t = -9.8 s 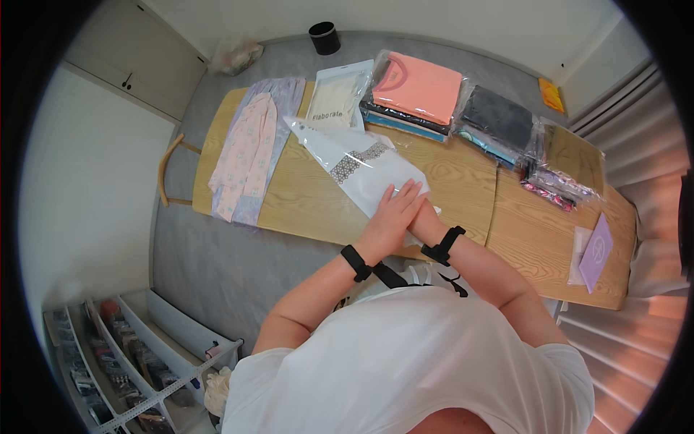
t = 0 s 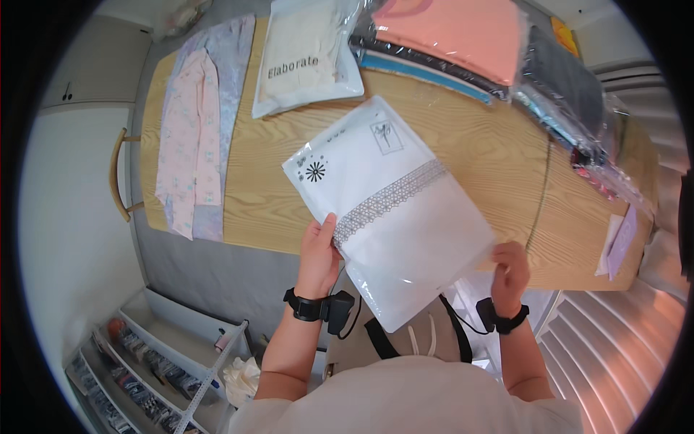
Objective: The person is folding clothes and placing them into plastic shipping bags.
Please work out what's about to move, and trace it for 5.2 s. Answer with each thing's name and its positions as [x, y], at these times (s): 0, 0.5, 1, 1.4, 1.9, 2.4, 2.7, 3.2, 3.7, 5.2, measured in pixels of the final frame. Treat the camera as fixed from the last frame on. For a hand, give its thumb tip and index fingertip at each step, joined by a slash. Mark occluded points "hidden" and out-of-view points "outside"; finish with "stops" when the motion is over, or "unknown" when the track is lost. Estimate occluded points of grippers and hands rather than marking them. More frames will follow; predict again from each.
white zip bag with lace print and clear window: [388, 208] [437, 186] hidden [549, 143] [402, 197] [399, 196] [395, 195] [390, 197] [388, 193] [370, 198]
folded white shirt: [382, 201] [427, 228] [630, 373] [475, 207] [382, 195] [375, 192] [370, 193] [365, 193] [367, 188] [354, 193]
left hand: [330, 212]/[341, 208] [276, 184]/[300, 192] [201, 106]/outside [372, 50]/[377, 49] [386, 132]/[386, 107] [346, 223]/[335, 204] [349, 225]/[323, 207] [351, 225]/[325, 207] [350, 226]/[325, 207] [345, 225]/[318, 210]
right hand: [500, 264]/[495, 255] [540, 237]/[531, 205] unknown

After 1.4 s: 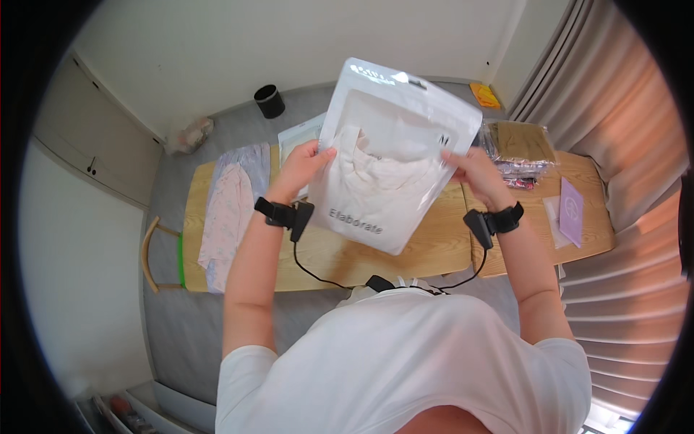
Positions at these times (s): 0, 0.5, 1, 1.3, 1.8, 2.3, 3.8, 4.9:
white zip bag with lace print and clear window: [390, 158] [369, 234] [368, 235] [365, 233] [362, 236] [361, 235] [352, 240] [352, 241]
folded white shirt: [377, 190] [357, 236] [353, 235] [351, 234] [348, 238] stops
left hand: [334, 152]/[336, 153] [352, 201]/[349, 189] [341, 264]/[332, 253] [344, 267]/[325, 258] [345, 267]/[327, 259] [344, 267]/[327, 258] [341, 267]/[322, 260] [340, 267]/[320, 260]
right hand: [443, 155]/[439, 153] [443, 258]/[439, 260] [422, 237]/[421, 240] [419, 230]/[408, 235] [394, 235]/[390, 231] [387, 221]/[389, 225] [377, 252]/[364, 234] [379, 265]/[365, 251]

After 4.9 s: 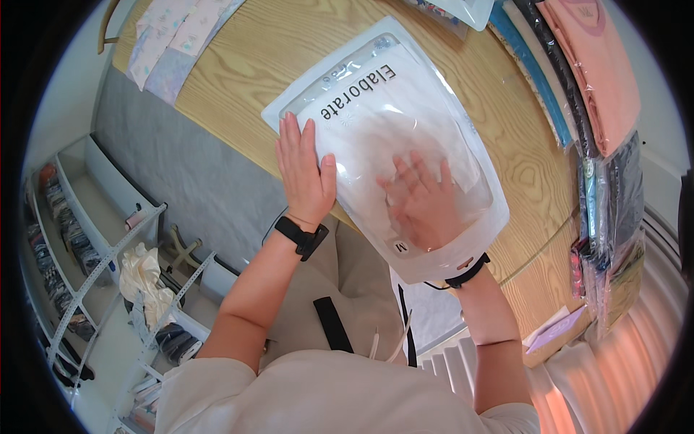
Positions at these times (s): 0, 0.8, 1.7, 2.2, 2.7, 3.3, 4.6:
white zip bag with lace print and clear window: [393, 150] [380, 127] [365, 117] [367, 148] outside outside outside
folded white shirt: [385, 136] [375, 116] [354, 98] [361, 129] outside hidden hidden
left hand: [331, 156]/[308, 119] [375, 277]/[399, 263] [376, 256]/[392, 250] [351, 277]/[369, 276] unknown
right hand: [392, 212]/[394, 168] [383, 205]/[369, 170] [362, 179]/[344, 143] [464, 268]/[466, 249] [573, 349]/[634, 308] outside/[610, 426] unknown

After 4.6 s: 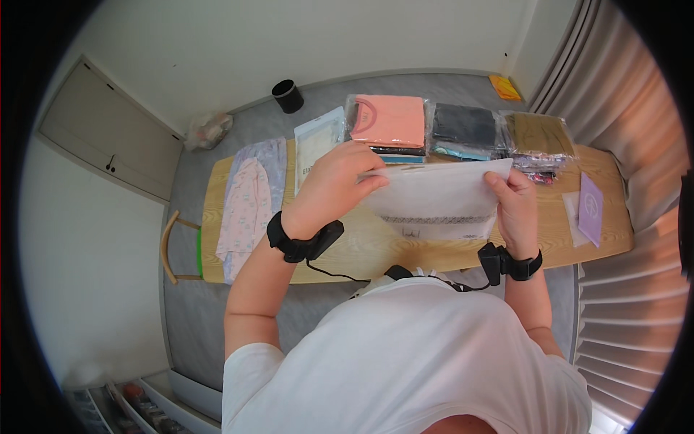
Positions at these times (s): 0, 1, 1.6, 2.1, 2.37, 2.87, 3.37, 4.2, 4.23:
white zip bag with lace print and clear window: [439, 199] [434, 205] [435, 210] [433, 213] [433, 215] [429, 224] [374, 192] [324, 150] [322, 150]
left hand: [380, 182]/[377, 170] [403, 185]/[399, 174] [422, 188]/[412, 177] [435, 188]/[429, 176] [433, 183]/[430, 175] [431, 194]/[428, 190] [286, 211]/[265, 200] [300, 181]/[299, 177] [302, 178]/[302, 175]
right hand: [487, 176]/[482, 171] [465, 185]/[458, 180] [452, 191]/[445, 185] [437, 194]/[434, 196] [434, 192]/[433, 199] [431, 215]/[428, 209] [417, 204]/[416, 201] [365, 158]/[368, 145] [374, 162]/[377, 149]

